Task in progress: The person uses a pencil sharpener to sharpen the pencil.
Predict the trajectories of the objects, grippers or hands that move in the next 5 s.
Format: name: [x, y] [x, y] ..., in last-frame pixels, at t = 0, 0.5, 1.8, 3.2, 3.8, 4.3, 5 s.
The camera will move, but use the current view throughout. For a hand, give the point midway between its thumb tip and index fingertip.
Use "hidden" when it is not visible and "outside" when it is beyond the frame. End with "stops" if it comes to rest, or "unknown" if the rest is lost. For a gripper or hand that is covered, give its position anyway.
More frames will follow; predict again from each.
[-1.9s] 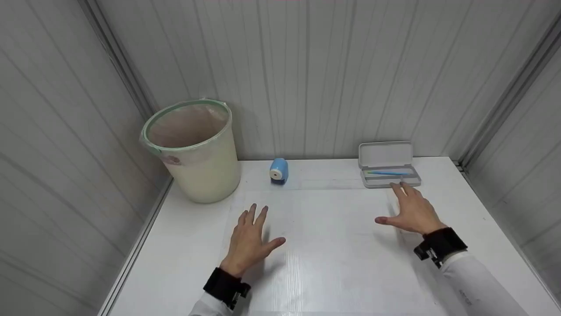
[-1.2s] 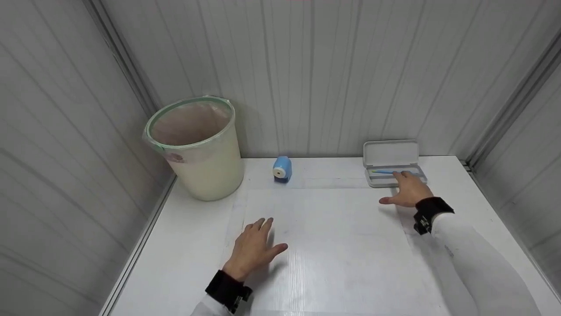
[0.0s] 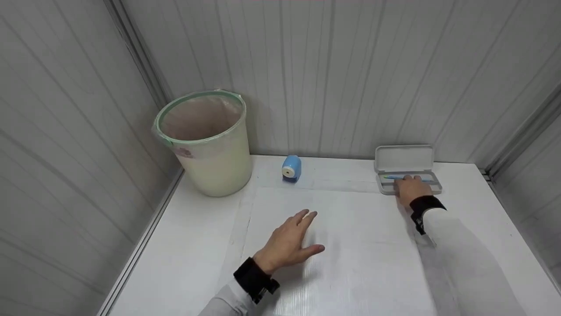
gray hinged pencil case: [407, 169] [407, 176] [363, 208] [353, 231] [353, 232] [352, 233] [353, 237]
blue pencil: [404, 178] [400, 186] [362, 220] hidden hidden [358, 224] [363, 199]
left hand: [317, 228] [321, 235] [332, 224] [332, 239] [335, 240] [332, 228] [348, 221]
right hand: [395, 188] [392, 196] [350, 229] [338, 250] [339, 256] [340, 256] [351, 206]

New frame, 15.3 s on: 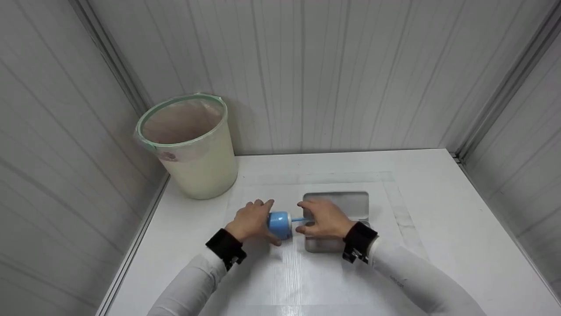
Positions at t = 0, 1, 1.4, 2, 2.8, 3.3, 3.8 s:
blue pencil: [303, 219] hidden hidden hidden [325, 220] stops
left hand: [275, 221] [259, 227] [259, 223] [260, 210] [253, 220] [254, 235] [261, 239]
right hand: [294, 216] [275, 228] stops

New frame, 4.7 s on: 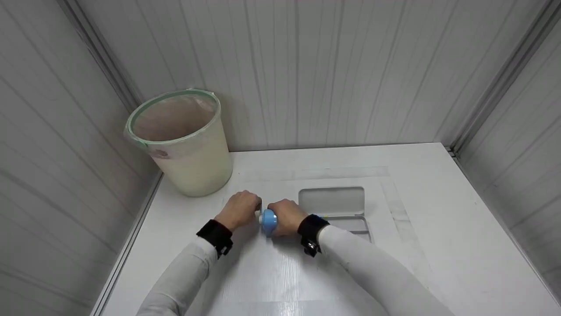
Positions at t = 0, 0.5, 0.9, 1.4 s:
left hand: [253, 208] [252, 208] [249, 222] [254, 235]

